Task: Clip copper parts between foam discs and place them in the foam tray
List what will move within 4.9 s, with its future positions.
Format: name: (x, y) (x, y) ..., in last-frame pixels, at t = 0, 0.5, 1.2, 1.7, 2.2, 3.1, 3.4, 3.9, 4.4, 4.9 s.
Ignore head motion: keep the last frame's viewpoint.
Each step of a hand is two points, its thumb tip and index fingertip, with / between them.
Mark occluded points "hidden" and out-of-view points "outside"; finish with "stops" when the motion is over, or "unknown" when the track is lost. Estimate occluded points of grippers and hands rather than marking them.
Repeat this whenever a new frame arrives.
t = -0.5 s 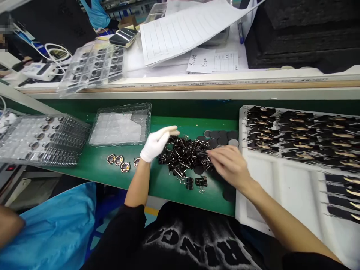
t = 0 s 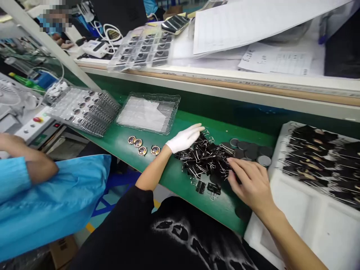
copper ring part: (155, 151) (156, 149) (156, 151) (156, 153) (193, 157) (252, 204) (284, 214) (283, 235) (285, 242) (291, 218)
dark foam disc: hidden hidden (257, 151) (257, 165) (258, 191) (242, 190) (270, 201) (262, 219) (265, 227) (272, 205)
black binder clip: (214, 189) (214, 189) (214, 189) (214, 189) (214, 189) hidden hidden (238, 194) (237, 198) (241, 195)
left hand: (198, 133)/(203, 128) (158, 154)/(156, 145) (166, 152)/(164, 143) (164, 154)/(161, 145) (190, 146)/(189, 142) (234, 193)/(234, 173) (226, 199)/(212, 191) (244, 197)/(222, 200) (245, 218)/(219, 204) (243, 210)/(222, 206)
right hand: (232, 170)/(228, 158) (280, 183)/(273, 173) (249, 153)/(247, 150) unknown

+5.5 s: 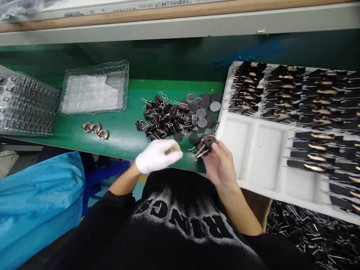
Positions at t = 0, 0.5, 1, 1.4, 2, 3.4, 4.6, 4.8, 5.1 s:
copper ring part: (209, 142) (195, 158) (195, 172) (208, 164) (211, 166) (323, 175) hidden hidden (319, 181)
copper ring part: (103, 135) (103, 135) (103, 135) (103, 135) (103, 135) (103, 135) (110, 138) (118, 137) (133, 137)
dark foam disc: (209, 143) (195, 158) (196, 175) (209, 166) (212, 169) hidden hidden hidden hidden
dark foam disc: hidden hidden hidden hidden hidden hidden (201, 159) (200, 159) (191, 151)
black binder clip: (202, 148) (193, 164) (201, 166) (207, 167) (218, 169) (346, 180) hidden hidden hidden
black binder clip: hidden (167, 152) (187, 162) (187, 157) (199, 166) (305, 171) hidden hidden (302, 175)
left hand: (179, 149)/(173, 153) (166, 148)/(160, 159) (186, 173)/(167, 168) (184, 164)/(167, 164) (192, 170)/(178, 167) (233, 175)/(235, 171) (114, 137)/(104, 136) (124, 139)/(115, 135) (131, 134)/(128, 131)
right hand: (213, 143)/(210, 140) (196, 154)/(191, 154) (193, 172)/(186, 173) (202, 165)/(197, 163) (206, 172)/(199, 167) (330, 174)/(313, 171) (199, 158)/(203, 156) (196, 158)/(200, 157) (193, 155)/(193, 151)

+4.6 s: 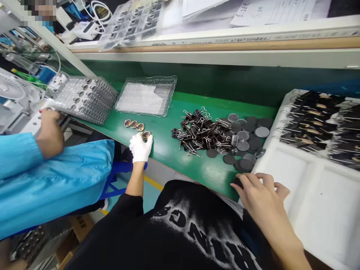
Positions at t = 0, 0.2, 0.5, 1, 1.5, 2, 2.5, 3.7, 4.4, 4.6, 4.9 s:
copper ring part: (146, 136) (153, 137) (168, 140) (216, 165) (242, 174) (259, 184) (255, 174) (254, 164) (248, 182) (240, 173) (233, 174)
dark foam disc: (237, 182) (237, 182) (230, 170) (221, 166) (248, 174) (269, 186) (265, 176) (258, 165) (254, 184) (244, 176) (237, 177)
black binder clip: hidden hidden hidden hidden hidden hidden (246, 160) (240, 163) (246, 186) (238, 178) hidden
black binder clip: hidden hidden hidden hidden hidden hidden hidden hidden (235, 161) (244, 162) (239, 164)
left hand: (150, 136)/(142, 133) (158, 139)/(151, 134) (169, 137)/(166, 134) (217, 164)/(221, 157) (239, 170)/(242, 156) (225, 141)/(222, 141) (239, 157)/(227, 163) (235, 170)/(218, 173) (234, 154)/(228, 158) (230, 146)/(237, 152) (235, 142)/(237, 153)
right hand: (235, 180)/(239, 179) (232, 179)/(236, 179) (232, 175)/(233, 171) (220, 181)/(218, 172) (243, 176)/(241, 169) (266, 186)/(263, 180) (264, 176)/(253, 170) (259, 163)/(253, 159) (256, 181)/(247, 174) (243, 176)/(239, 169) (233, 177)/(232, 168)

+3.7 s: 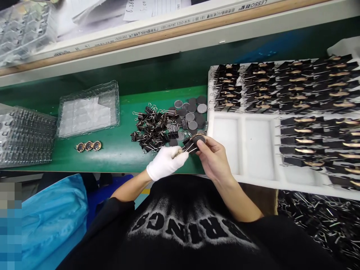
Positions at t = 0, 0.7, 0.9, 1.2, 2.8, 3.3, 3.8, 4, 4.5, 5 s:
copper ring part: (199, 141) (201, 158) (193, 154) (187, 159) (206, 160) (226, 152) (312, 181) (322, 176) (335, 175) (341, 172)
dark foam disc: (199, 142) (201, 159) (193, 156) (188, 160) (198, 156) (213, 153) hidden hidden hidden hidden
black binder clip: (190, 146) (197, 164) (190, 160) hidden (206, 159) (218, 154) (323, 183) (329, 177) hidden hidden
black binder clip: hidden (186, 145) (189, 144) (181, 150) (199, 152) (215, 153) (300, 178) hidden hidden hidden
left hand: (188, 153)/(177, 162) (181, 141)/(182, 145) (171, 136)/(184, 137) (171, 132)/(181, 139) unknown
right hand: (197, 141)/(196, 138) (201, 156)/(194, 153) (193, 156)/(188, 151) (186, 161)/(182, 154) (198, 164)/(193, 150) (210, 162)/(212, 144) (311, 183)/(314, 175) (328, 178)/(331, 173) (339, 175)/outside (328, 175)/(337, 168)

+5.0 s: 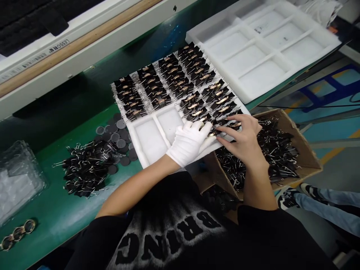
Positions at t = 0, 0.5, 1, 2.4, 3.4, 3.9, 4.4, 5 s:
copper ring part: (213, 133) (209, 133) (209, 134) hidden (199, 144) stops
copper ring part: (7, 243) hidden hidden (20, 243) (78, 200) (112, 186) (117, 176) (113, 183)
dark foam disc: hidden hidden hidden (129, 167) (104, 186) (115, 185) (121, 174) (118, 182)
black binder clip: hidden hidden (202, 138) hidden (193, 148) stops
left hand: (214, 138)/(206, 127) (202, 128)/(201, 129) (197, 149)/(193, 143) (9, 237)/(13, 230) (88, 199)/(76, 196) (121, 185)/(113, 179) (103, 165)/(99, 169) (116, 178)/(108, 185)
right hand: (217, 135)/(218, 128) (214, 133)/(214, 131) (216, 133)/(219, 130) (132, 169)/(123, 162) (106, 194)/(99, 180) (114, 182)/(112, 172) (116, 171)/(120, 171) (116, 184)/(116, 178)

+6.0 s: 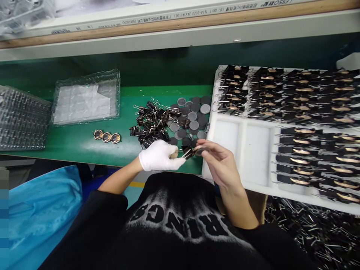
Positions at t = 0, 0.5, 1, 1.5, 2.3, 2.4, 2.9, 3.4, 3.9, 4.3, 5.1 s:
copper ring part: (199, 149) (201, 144) (202, 146) (197, 153) (179, 151) (178, 151) (180, 149) (172, 147) (176, 150) (189, 142) (191, 154)
dark foam disc: (200, 150) (201, 145) (202, 148) (197, 155) (178, 153) (178, 153) (180, 151) (173, 146) (179, 149) (190, 144) (192, 155)
black binder clip: (188, 152) (190, 150) (194, 153) (194, 161) hidden hidden hidden hidden hidden hidden hidden
black binder clip: hidden hidden hidden hidden (160, 132) (169, 129) (163, 120) (166, 125) (162, 116) (173, 130) (183, 147)
left hand: (184, 160)/(168, 160) (187, 159)/(173, 163) (184, 160)/(173, 156) (161, 140)/(156, 132) (161, 134)/(158, 132) (163, 133)/(160, 131) (163, 114)/(157, 119) (163, 114)/(164, 118) (156, 109)/(158, 115) (168, 123)/(166, 123) (182, 156)/(167, 159)
right hand: (200, 153)/(200, 148) (199, 144)/(200, 142) (203, 147)/(201, 145) (199, 150)/(195, 151) (173, 151)/(172, 147) (172, 150)/(171, 147) (174, 149)/(173, 145) (168, 147)/(166, 144) (173, 149)/(170, 147) (183, 141)/(182, 137) (188, 153)/(186, 148)

